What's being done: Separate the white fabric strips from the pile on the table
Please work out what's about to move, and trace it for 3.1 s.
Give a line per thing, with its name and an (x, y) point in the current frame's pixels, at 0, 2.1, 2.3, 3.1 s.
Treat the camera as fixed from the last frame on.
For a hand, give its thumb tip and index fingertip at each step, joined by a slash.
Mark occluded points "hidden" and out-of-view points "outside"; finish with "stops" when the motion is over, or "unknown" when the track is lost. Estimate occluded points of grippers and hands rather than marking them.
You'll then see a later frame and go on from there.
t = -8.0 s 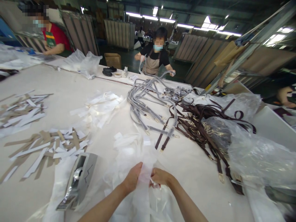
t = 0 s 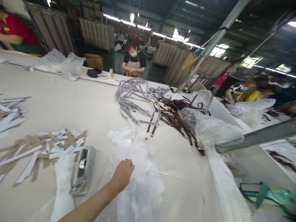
bunch of white fabric strips: (135, 175) (136, 164) (138, 167) (139, 168)
left hand: (128, 170)/(133, 172) (138, 159)/(140, 165) (138, 164)/(139, 165) (136, 168)/(137, 167)

